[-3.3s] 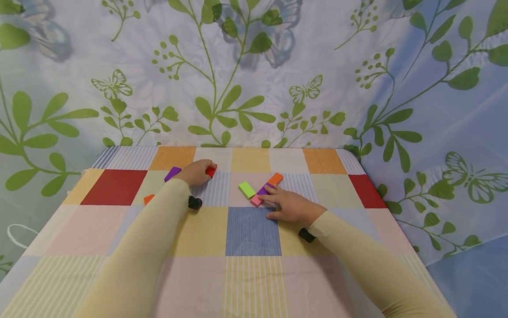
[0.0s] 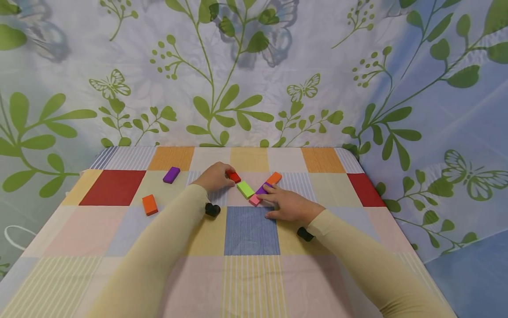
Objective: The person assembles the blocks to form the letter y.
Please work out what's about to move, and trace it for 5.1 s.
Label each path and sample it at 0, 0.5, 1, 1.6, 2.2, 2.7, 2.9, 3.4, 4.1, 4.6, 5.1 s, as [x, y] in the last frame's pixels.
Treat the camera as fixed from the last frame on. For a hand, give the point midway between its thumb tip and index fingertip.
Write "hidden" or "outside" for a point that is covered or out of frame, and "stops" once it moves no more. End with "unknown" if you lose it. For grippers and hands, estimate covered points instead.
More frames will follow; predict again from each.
left hand: [238, 179] [238, 179] [239, 179] [240, 180] [240, 180] [240, 181] [239, 180] [228, 178] [173, 192] [155, 207] [155, 206]

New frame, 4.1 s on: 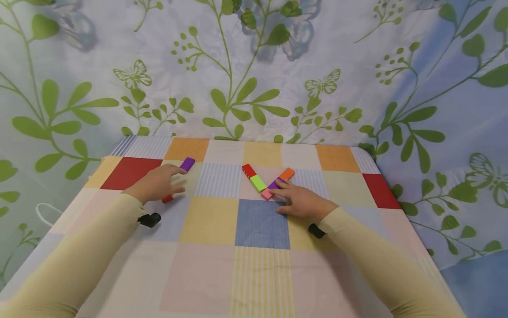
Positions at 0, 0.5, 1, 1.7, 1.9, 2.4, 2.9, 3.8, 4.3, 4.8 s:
orange block: [167, 197] [165, 192] [165, 192] [165, 193] [166, 193] [166, 193] [175, 191] [218, 198] [239, 205] [252, 208]
left hand: [189, 183] [171, 196] [171, 195] [170, 195] [171, 195] [171, 196] [180, 194] [222, 201] [244, 207] [256, 211]

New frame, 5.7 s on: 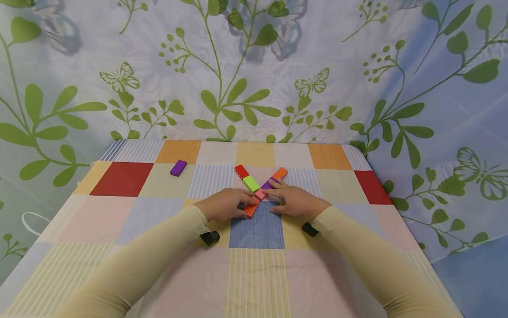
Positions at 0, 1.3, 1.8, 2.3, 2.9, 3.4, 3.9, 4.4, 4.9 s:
left hand: [257, 211] [258, 208] [258, 208] [258, 209] [258, 208] [251, 201] [206, 170] [185, 169] [184, 171]

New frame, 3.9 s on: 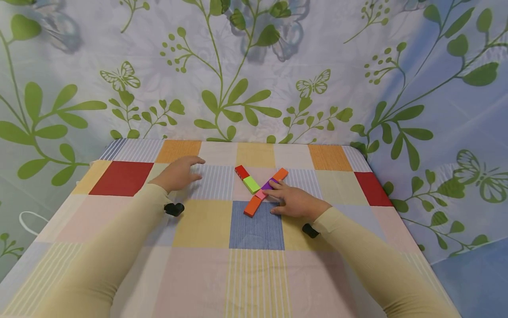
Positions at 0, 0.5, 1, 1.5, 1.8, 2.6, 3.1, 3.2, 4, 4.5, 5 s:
purple block: [179, 167] [179, 167] [179, 168] [179, 169] [180, 169] [179, 170] [180, 169] [179, 169] [194, 180] [210, 199] [224, 217]
left hand: [206, 170] [185, 169] [184, 171] [183, 172] [182, 172] [183, 172] [183, 172] [183, 172] [197, 182] [213, 203] [227, 223]

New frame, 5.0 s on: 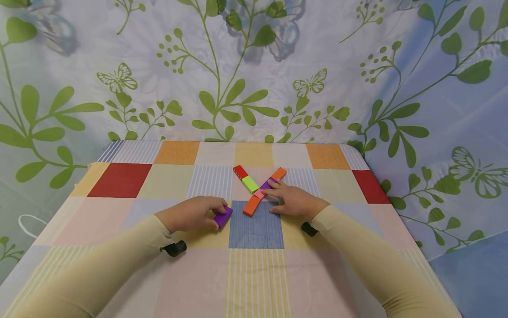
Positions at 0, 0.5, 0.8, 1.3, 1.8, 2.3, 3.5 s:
purple block: [222, 216] [232, 226] [236, 228] [239, 225] stops
left hand: [226, 223] [236, 232] [240, 233] [243, 233] [245, 231] [246, 228] [247, 224]

